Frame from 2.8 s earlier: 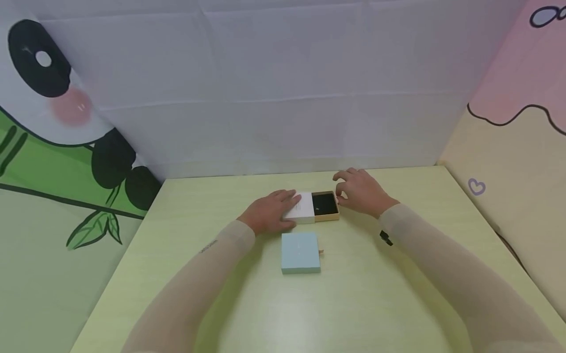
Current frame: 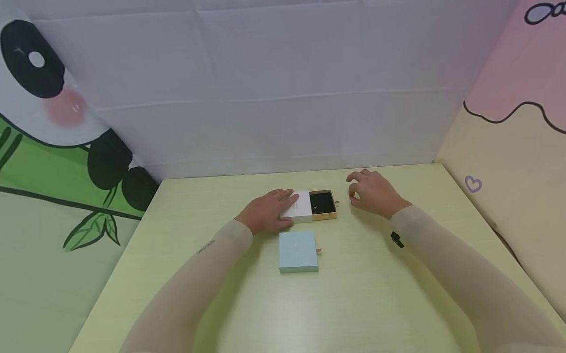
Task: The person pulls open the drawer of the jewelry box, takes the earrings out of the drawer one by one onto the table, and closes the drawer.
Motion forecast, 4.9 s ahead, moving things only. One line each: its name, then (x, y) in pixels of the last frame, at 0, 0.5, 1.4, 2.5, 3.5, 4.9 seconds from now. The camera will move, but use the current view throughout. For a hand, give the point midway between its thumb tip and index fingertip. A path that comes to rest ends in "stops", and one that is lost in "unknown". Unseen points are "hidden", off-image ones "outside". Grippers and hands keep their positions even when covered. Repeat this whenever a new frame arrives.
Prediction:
right hand: (344, 198) (346, 200) (350, 203) (350, 205) (351, 204) (333, 192)

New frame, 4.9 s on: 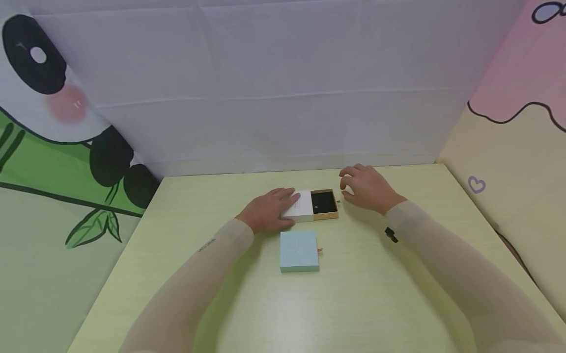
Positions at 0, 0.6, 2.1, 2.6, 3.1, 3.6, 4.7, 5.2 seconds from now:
right hand: (336, 192) (327, 193) (309, 206) (308, 207) (307, 206) (307, 206) (307, 202) (310, 198)

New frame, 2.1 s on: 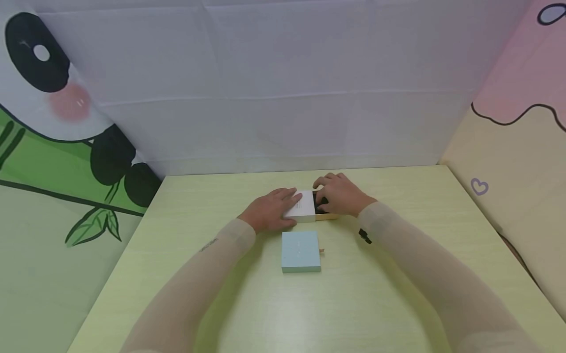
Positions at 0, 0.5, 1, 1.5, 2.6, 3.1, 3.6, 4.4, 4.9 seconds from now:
right hand: (311, 207) (310, 207) (309, 207) (309, 206) (309, 202) (311, 198) (313, 197) stops

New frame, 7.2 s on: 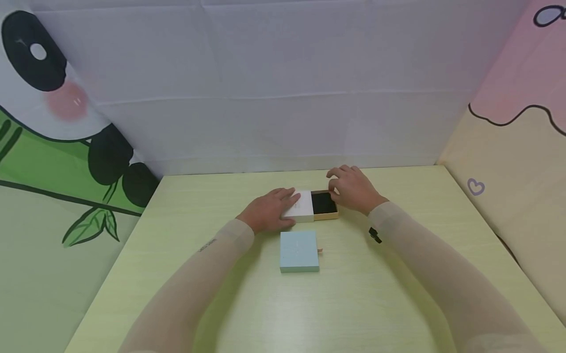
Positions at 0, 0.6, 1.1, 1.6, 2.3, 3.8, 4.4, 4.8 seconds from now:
small stud earring: (331, 193) (334, 192) (339, 192) (343, 192) (348, 194) (358, 197) hidden hidden
right hand: (324, 193) (327, 193) (332, 191) (336, 191) (341, 192) (352, 196) (351, 196) (347, 195)

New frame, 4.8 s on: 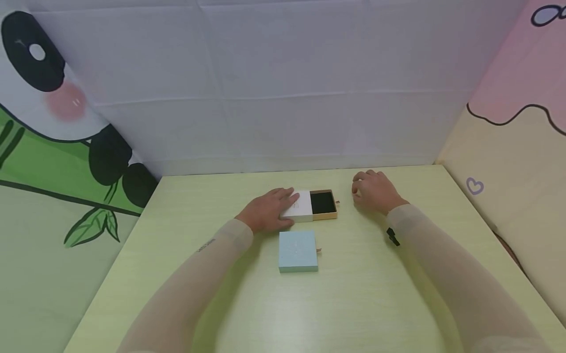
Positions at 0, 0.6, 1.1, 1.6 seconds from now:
right hand: (347, 195) (335, 198) (330, 203) unknown

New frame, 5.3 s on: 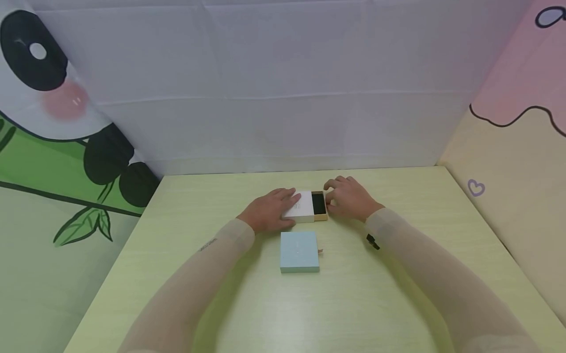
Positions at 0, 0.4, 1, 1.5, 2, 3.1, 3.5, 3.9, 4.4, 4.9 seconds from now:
right hand: (319, 206) (316, 206) (312, 206) (306, 212) (304, 212) (314, 213) (319, 223) (314, 246) (310, 259) (309, 260)

